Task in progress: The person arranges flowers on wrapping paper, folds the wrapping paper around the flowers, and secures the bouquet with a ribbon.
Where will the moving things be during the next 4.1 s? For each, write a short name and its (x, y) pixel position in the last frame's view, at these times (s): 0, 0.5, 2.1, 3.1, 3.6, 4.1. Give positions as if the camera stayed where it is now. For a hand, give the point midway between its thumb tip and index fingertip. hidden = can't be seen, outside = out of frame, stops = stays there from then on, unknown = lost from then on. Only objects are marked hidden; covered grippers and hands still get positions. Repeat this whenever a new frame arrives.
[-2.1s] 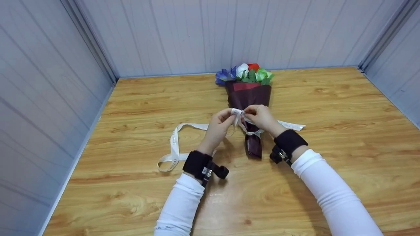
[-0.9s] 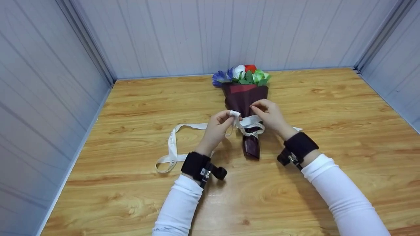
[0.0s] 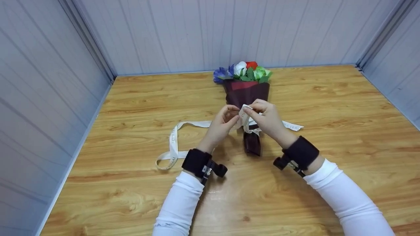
white printed ribbon: (245, 123) (246, 124) (253, 126) stops
left hand: (237, 112) (240, 117) (268, 145) (253, 116) (251, 113) (251, 114)
right hand: (241, 109) (245, 113) (257, 103) (255, 108) (249, 112) (254, 108)

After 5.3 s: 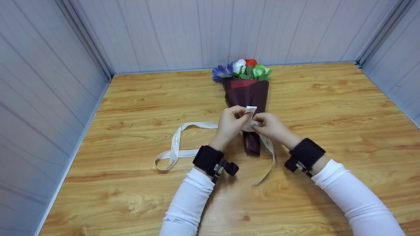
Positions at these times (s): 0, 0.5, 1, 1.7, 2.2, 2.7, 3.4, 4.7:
left hand: (250, 112) (249, 112) (247, 114) (246, 116) (242, 112) (233, 114) (230, 115) unknown
right hand: (251, 125) (254, 122) (253, 120) (260, 118) (261, 113) (262, 117) (270, 111) unknown

